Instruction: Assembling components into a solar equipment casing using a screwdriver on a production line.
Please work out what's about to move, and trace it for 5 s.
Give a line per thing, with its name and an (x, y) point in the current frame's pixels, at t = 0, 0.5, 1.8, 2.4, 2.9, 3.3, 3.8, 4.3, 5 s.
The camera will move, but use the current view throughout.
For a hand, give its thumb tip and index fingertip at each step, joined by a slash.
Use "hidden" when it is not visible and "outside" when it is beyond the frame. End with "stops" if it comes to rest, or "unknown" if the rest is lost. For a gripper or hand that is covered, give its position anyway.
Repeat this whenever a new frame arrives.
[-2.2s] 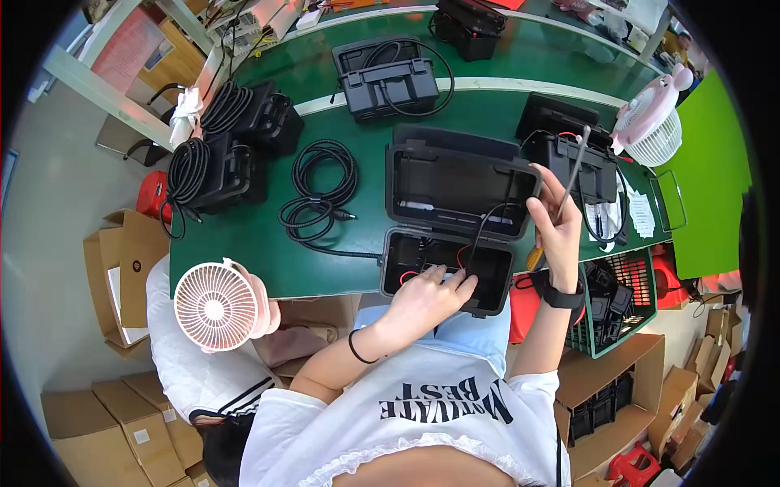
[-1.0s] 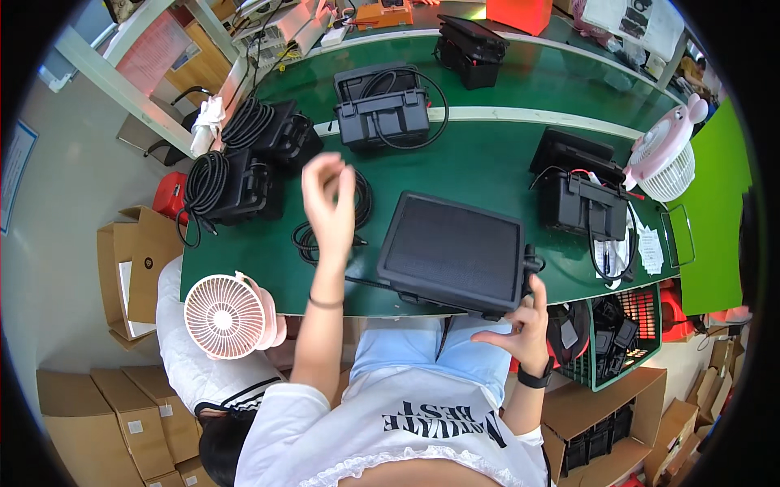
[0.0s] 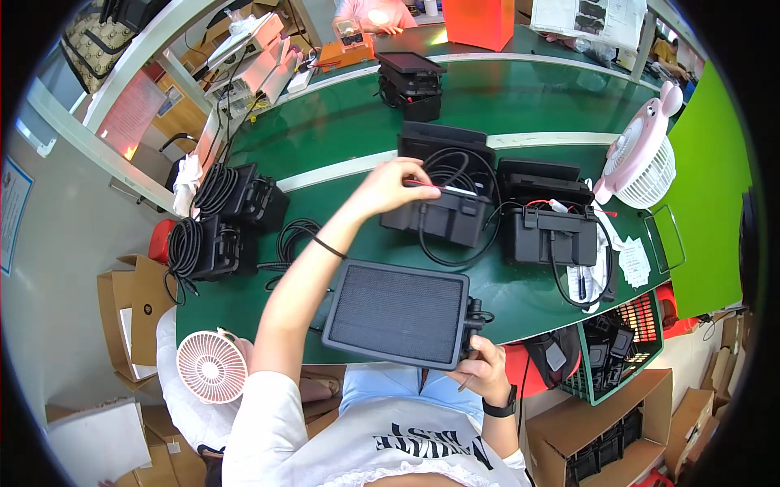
screwdriver with orange handle: (467, 380) (469, 385) (498, 336) (495, 340) (498, 343) (496, 334) (456, 335) (464, 341) (460, 341)
black solar panel casing: (399, 314) (400, 320) (418, 292) (419, 290) (416, 295) (415, 295) (368, 320) (371, 324) (369, 326)
black solar panel casing: (411, 85) (411, 85) (349, 185) stops
left hand: (436, 196)/(425, 187) (403, 126)/(406, 110) (341, 221)/(342, 208) (382, 341)/(368, 330) (377, 339)/(370, 328) (373, 331)/(346, 281) (331, 333)/(291, 289) (330, 338)/(306, 288) (332, 343)/(315, 292)
right hand: (444, 367)/(460, 367) (447, 374)/(459, 369) (456, 346)/(483, 338) (453, 344)/(480, 335) (454, 346)/(483, 343) (451, 344)/(481, 339) (421, 329)/(444, 304) (432, 352)/(440, 342) (425, 327)/(434, 323)

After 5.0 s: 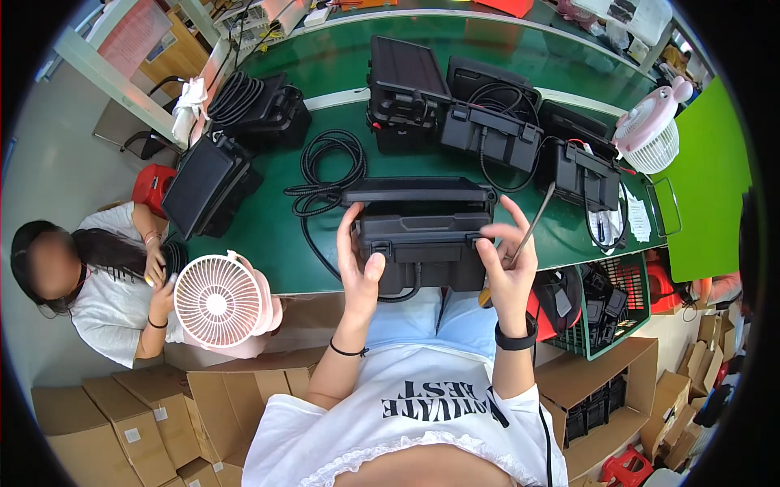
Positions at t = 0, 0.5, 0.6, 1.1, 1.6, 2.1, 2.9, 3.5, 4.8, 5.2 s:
screwdriver with orange handle: (516, 253) (476, 276) (468, 270) (475, 238) (510, 299) (444, 307) (449, 308) (442, 308) (505, 319) (515, 262)
black solar panel casing: (422, 236) (423, 226) (423, 221) (422, 209) (425, 211) (425, 212) (422, 210) (420, 204) (412, 232) (416, 250)
left hand: (383, 253)/(354, 202) (379, 224)/(355, 191) (380, 223)/(354, 189) (380, 207)/(354, 174) (440, 219)/(449, 176) (403, 177)/(404, 176) (397, 187)/(400, 179) (389, 185)/(394, 177) (356, 233)/(370, 219) (372, 278)/(379, 265)
right hand: (479, 239)/(488, 235) (454, 276)/(465, 240) (457, 275)/(466, 244) (452, 257)/(474, 227) (525, 279)/(501, 286) (445, 287)/(427, 292) (451, 286)/(442, 286) (447, 289)/(430, 294) (495, 322)/(485, 318) (498, 253)/(500, 223)

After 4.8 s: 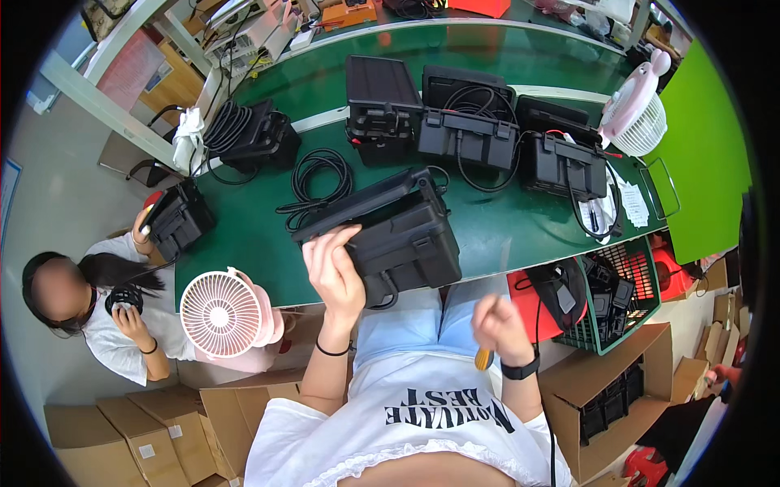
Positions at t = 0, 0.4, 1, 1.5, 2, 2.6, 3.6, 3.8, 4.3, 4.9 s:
screwdriver with orange handle: (494, 317) (499, 259) (514, 261) (509, 245) (511, 245) (513, 246) (508, 244) (509, 244) (508, 246) (498, 253)
black solar panel casing: (388, 239) (390, 254) (406, 269) (332, 221) (302, 202) (272, 202) (236, 211) stops
black solar panel casing: (383, 110) (383, 110) (383, 110) (383, 110) (383, 110) (383, 110) (378, 128) (385, 164) (415, 206) (417, 220)
left hand: (338, 244)/(352, 230) (357, 285)/(366, 273) (395, 324)/(366, 263) (354, 259)/(294, 252) (286, 230)/(247, 222) (330, 224)/(342, 200) (374, 181)/(361, 157) (402, 236)/(391, 212) (359, 224)/(373, 178) (387, 206)/(365, 175)
right hand: (483, 320)/(475, 317) (479, 252)/(480, 223) (490, 255)/(498, 249) (500, 222)/(495, 216) (499, 224)/(495, 220) (499, 228)/(495, 222) (492, 230)/(489, 224) (493, 231)/(490, 225) (496, 230)/(493, 224) (484, 250)/(489, 222)

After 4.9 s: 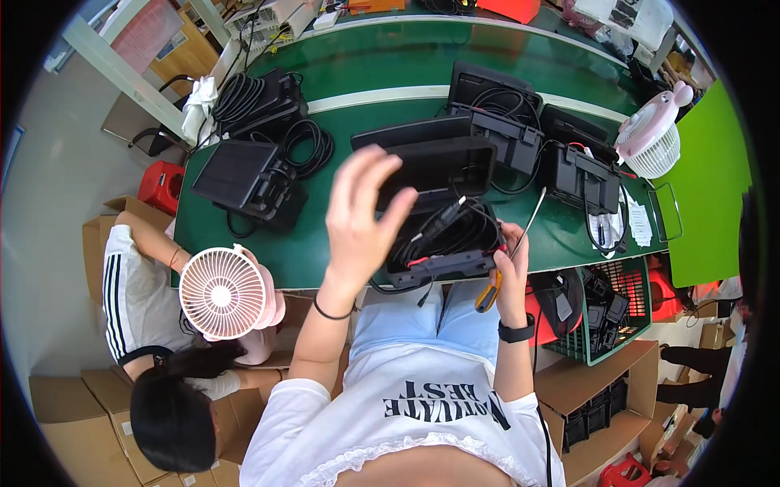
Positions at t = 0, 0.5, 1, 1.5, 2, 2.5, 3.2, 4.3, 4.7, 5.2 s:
screwdriver with orange handle: (511, 256) (505, 274) (504, 278) (504, 276) (504, 275) (503, 275) (504, 277) (505, 172) (546, 216) (530, 251)
coiled black cable: (445, 234) (445, 247) (339, 243) stops
left hand: (414, 197)/(397, 162) (428, 258)/(420, 230) (308, 264)/(288, 247) (411, 307)/(420, 303) (428, 300)/(427, 291) (407, 267)/(409, 262) (461, 298)/(483, 253) (451, 297)/(460, 264) (456, 292)/(455, 254) (437, 274)/(426, 229)
right hand: (497, 251)/(505, 223) (494, 278)/(501, 245) (492, 280)/(504, 245) (492, 281)/(504, 245) (491, 279)/(504, 244) (492, 280)/(505, 243) (493, 280)/(503, 245) (485, 182)/(486, 155) (498, 199)/(505, 173) (503, 218)/(500, 204)

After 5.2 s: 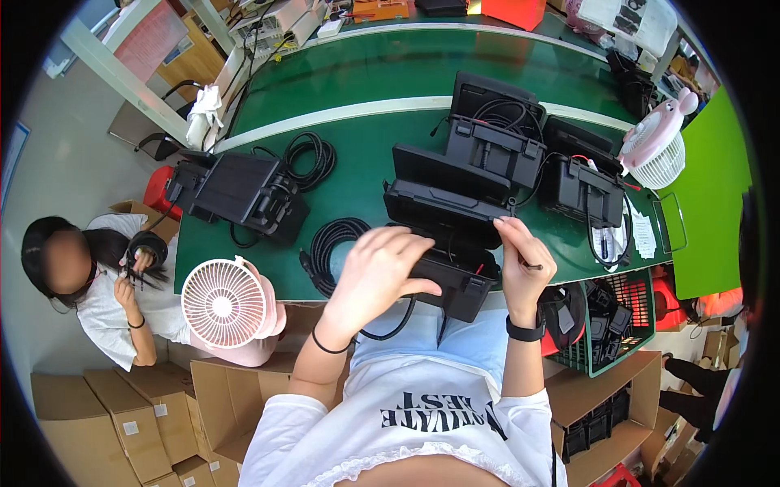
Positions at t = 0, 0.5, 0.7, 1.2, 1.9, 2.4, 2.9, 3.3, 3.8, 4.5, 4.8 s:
screwdriver with orange handle: (530, 267) (539, 285) (513, 294) (508, 309) (507, 301) (516, 293) (504, 286) (469, 291) (478, 284) (510, 293) (465, 315)
black solar panel casing: (446, 234) (438, 245) (438, 244) (438, 243) (438, 240) (437, 237) (437, 233) (437, 228) (439, 219) stops
left hand: (436, 288)/(426, 243) (422, 292)/(401, 254) (424, 289)/(371, 256) (414, 280)/(389, 266) (416, 271)/(384, 257) (414, 264)/(384, 251) (415, 259)/(385, 240) (409, 249)/(389, 224) (403, 239)/(404, 228) (425, 225)/(420, 209) (454, 230)/(457, 189)
right hand: (504, 233)/(501, 219) (497, 254)/(502, 239) (467, 294)/(493, 248) (462, 293)/(485, 260) (465, 282)/(490, 256) (477, 275)/(498, 263) (474, 263)/(489, 252) (462, 286)/(485, 235) (466, 274)/(482, 231) (484, 288)/(505, 268) (470, 304)/(455, 305)

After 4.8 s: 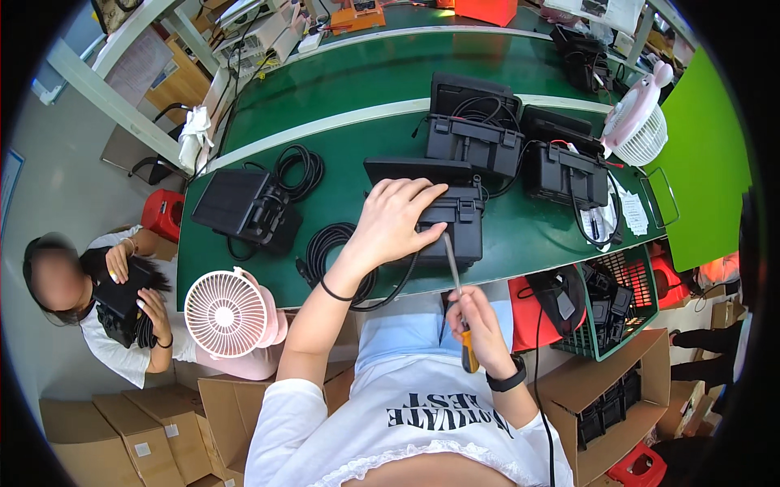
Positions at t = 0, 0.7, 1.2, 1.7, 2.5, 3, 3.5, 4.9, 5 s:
screwdriver with orange handle: (461, 307) (443, 312) (438, 314) (446, 313) (447, 316) (433, 316) (438, 317) (537, 270) (531, 266)
black solar panel casing: (429, 212) (424, 216) (422, 218) (423, 216) (422, 214) hidden hidden (440, 244) (449, 260)
left hand: (441, 225)/(440, 186) (413, 203)/(414, 187) (408, 205)/(412, 190) (403, 202)/(411, 190) (398, 205)/(406, 192) unknown
right hand: (464, 296)/(449, 298) (443, 299)/(428, 285) (441, 300)/(426, 283) (450, 302)/(437, 280) (450, 291)/(429, 287) (429, 295)/(410, 290) (441, 291)/(422, 287) (526, 261)/(541, 223) (514, 302)/(529, 224)

